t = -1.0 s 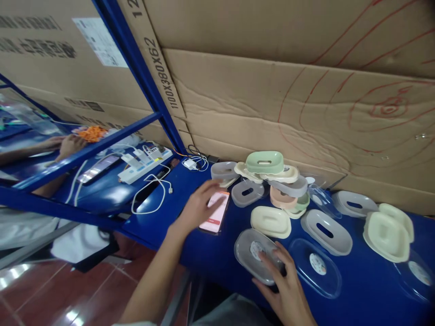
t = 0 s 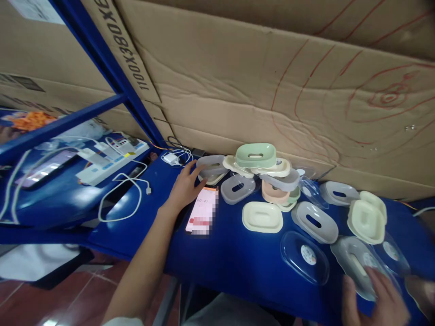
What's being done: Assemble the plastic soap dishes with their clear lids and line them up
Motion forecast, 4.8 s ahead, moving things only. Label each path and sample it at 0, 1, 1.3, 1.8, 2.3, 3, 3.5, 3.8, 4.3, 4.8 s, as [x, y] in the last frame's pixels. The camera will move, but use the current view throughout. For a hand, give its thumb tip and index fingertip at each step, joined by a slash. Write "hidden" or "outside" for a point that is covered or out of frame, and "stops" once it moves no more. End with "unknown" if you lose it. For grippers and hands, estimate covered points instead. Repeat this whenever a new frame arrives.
grey slotted soap tray: [238, 187] [240, 211] [261, 228] [253, 233] [255, 239] [261, 240] [275, 245] [308, 237] [318, 239] [318, 239]
cream soap dish base: [262, 216] [262, 233] [261, 246] hidden hidden hidden hidden hidden hidden hidden
clear lid with sticker: [304, 257] [304, 257] [304, 257] [304, 257] [312, 251] [263, 241] [276, 245] [310, 237] [322, 237] [322, 237]
grey slotted soap tray: [315, 222] [315, 222] [315, 222] [315, 222] [315, 222] [315, 222] [315, 222] [315, 222] [316, 216] [288, 252]
clear lid with sticker: hidden [240, 195] [240, 195] [240, 195] [240, 195] [240, 195] [240, 195] [241, 193] [248, 219] [245, 206]
left hand: [204, 179]/[205, 166] [234, 232]/[241, 226] [251, 251]/[262, 248] [242, 256]/[249, 251] [236, 260]/[245, 257] [246, 268]/[251, 227] [246, 263]/[255, 229] [240, 222]/[245, 202] [242, 234]/[247, 216] [229, 194]/[234, 181]
right hand: [339, 279]/[366, 263] [265, 256]/[257, 239] [268, 256]/[271, 234] [267, 259]/[253, 247] [310, 272]/[311, 248] [269, 268]/[259, 253] [280, 275]/[272, 260] [319, 269]/[321, 243] [325, 236]/[317, 223] [311, 289]/[304, 268]

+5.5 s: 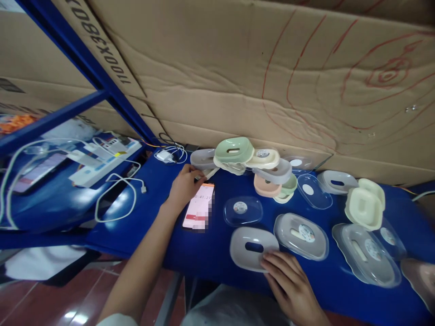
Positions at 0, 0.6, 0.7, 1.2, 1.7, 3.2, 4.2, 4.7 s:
grey slotted soap tray: [254, 248] [266, 229] [263, 229] [257, 237] [248, 242] [254, 238] [255, 251] outside
cream soap dish base: [209, 173] [192, 183] [193, 194] [239, 247] hidden hidden hidden hidden
clear lid with sticker: [243, 210] [243, 210] [243, 210] [243, 210] [243, 210] [253, 235] [257, 247] outside
left hand: [204, 177]/[204, 177] [183, 190]/[184, 188] [179, 205]/[180, 204] [227, 259]/[235, 248] [230, 261]/[240, 248] [242, 258]/[250, 233] [243, 269]/[254, 244] [263, 272]/[278, 252]
right hand: [270, 274]/[258, 259] [278, 254]/[270, 244] [277, 255]/[270, 244] [271, 263]/[262, 252] [264, 267]/[255, 257] [266, 259]/[263, 235] [266, 270]/[263, 242] [419, 229]/outside

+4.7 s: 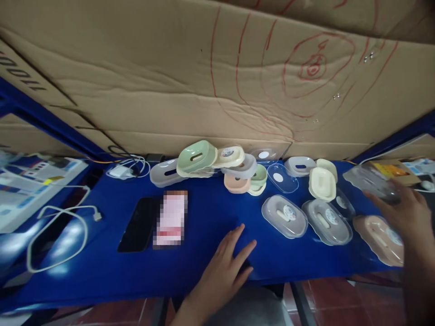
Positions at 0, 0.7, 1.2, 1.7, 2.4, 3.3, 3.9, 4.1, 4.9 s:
grey slotted soap tray: [372, 182] [354, 184] stops
clear lid with sticker: [374, 180] [356, 182] stops
cream soap dish base: [322, 184] [318, 182] [305, 172] [226, 231] [229, 241] hidden hidden hidden hidden
pink slotted soap tray: [237, 183] [237, 183] [237, 183] [237, 183] [238, 207] [223, 239] [223, 228] stops
clear lid with sticker: [228, 153] [228, 153] [228, 153] [228, 153] [228, 153] [228, 153] [228, 153] [228, 153] [231, 178]
left hand: [246, 265]/[256, 243] [244, 265]/[253, 252] [241, 265]/[248, 245] [226, 259]/[236, 247] [220, 259]/[226, 264] [210, 255]/[212, 255] [212, 251]/[219, 242] [216, 248]/[222, 240] [216, 249]/[222, 246]
right hand: [360, 192]/[388, 182] [317, 186]/[323, 188] [306, 190]/[307, 187] [243, 223]/[235, 216] [256, 222]/[249, 212] [240, 259]/[232, 253] [249, 236]/[232, 235] [239, 241]/[230, 232] [245, 175]/[238, 172]

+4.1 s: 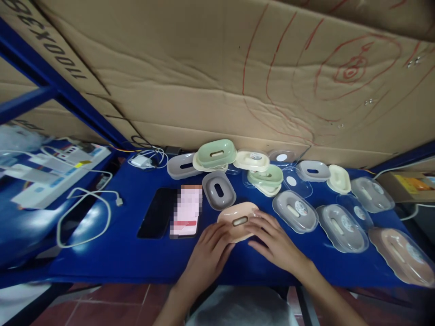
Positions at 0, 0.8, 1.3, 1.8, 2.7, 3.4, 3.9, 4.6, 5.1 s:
pink slotted soap tray: [239, 222] [239, 224] [240, 235] [240, 237] [243, 242] [337, 194] [365, 188] [351, 187] [351, 187]
clear lid with sticker: [255, 157] [262, 174] [242, 221] [243, 232] [245, 239] [339, 192] [367, 186] [355, 184] [355, 184]
green slotted soap tray: [265, 176] [265, 176] [265, 176] [265, 176] [265, 176] [265, 176] [265, 176] [263, 184] [243, 236]
left hand: [231, 243]/[237, 236] [231, 244]/[237, 242] [230, 252]/[229, 236] [234, 257]/[232, 223] [232, 261]/[230, 239] [231, 252]/[235, 224] [231, 248]/[238, 235] [231, 243]/[238, 234] [234, 252]/[240, 240]
right hand: [253, 239]/[244, 229] [262, 174]/[255, 171] [268, 235]/[257, 235] [256, 264]/[249, 258] [252, 265]/[239, 248] [333, 214]/[350, 192] [354, 193]/[369, 181] [272, 191]/[267, 184] [255, 251]/[250, 244]

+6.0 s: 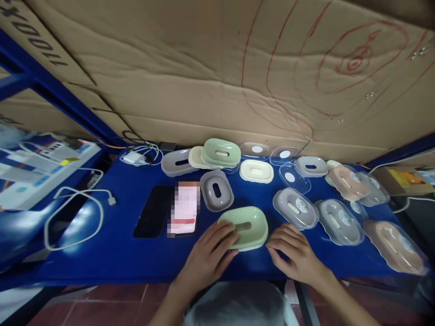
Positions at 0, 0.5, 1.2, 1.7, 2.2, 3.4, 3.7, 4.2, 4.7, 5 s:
green slotted soap tray: [243, 226] [242, 232] [242, 230] [243, 230] [243, 231] [333, 176] [365, 174] [375, 174] [247, 235] [246, 231]
clear lid with sticker: [285, 155] [285, 155] [287, 162] [254, 238] [246, 231] [337, 174] [368, 172] [377, 172] [247, 232] [247, 230]
left hand: [233, 249]/[239, 237] [235, 249]/[240, 244] [235, 248]/[240, 235] [234, 249]/[229, 213] [235, 253]/[233, 215] [234, 245]/[235, 217] [232, 241]/[238, 225] [232, 238]/[237, 225] [233, 255]/[244, 240] [234, 250]/[246, 238]
right hand: [270, 247]/[265, 248] [258, 250]/[246, 240] [292, 157]/[292, 155] [254, 249]/[249, 245] [244, 253]/[238, 242] [329, 195]/[345, 177] [362, 177]/[377, 167] [367, 178]/[386, 168] [254, 255]/[245, 238] [266, 206]/[258, 194]

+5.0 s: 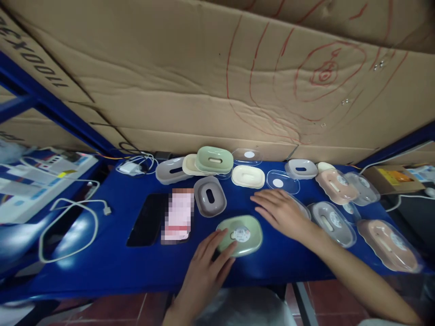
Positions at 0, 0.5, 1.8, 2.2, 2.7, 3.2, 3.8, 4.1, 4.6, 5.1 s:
green slotted soap tray: [240, 235] [247, 196] stops
clear lid with sticker: [241, 235] [248, 194] stops
grey slotted soap tray: [210, 196] [210, 195] [234, 233] [232, 235] [235, 232] [235, 234] [237, 232] [236, 231] [238, 238] [239, 238]
clear lid with sticker: [283, 182] [283, 182] [283, 182] [283, 182] [280, 178] [266, 212] [238, 231] [239, 228] [241, 236] [241, 236]
left hand: [227, 255]/[238, 242] [213, 223]/[220, 212] [224, 260]/[226, 239] [221, 254]/[229, 243] [225, 250]/[232, 239] [226, 257]/[224, 233] [227, 253]/[225, 230] [228, 252]/[229, 228] [226, 259]/[231, 235] [226, 260]/[230, 235]
right hand: [257, 209]/[250, 198] [257, 190]/[258, 191] [253, 251]/[243, 243] [254, 253]/[235, 248] [269, 184]/[272, 180] [291, 219]/[287, 220] [255, 247]/[256, 230] [251, 243]/[246, 216] [251, 255]/[240, 236] [250, 256]/[238, 242]

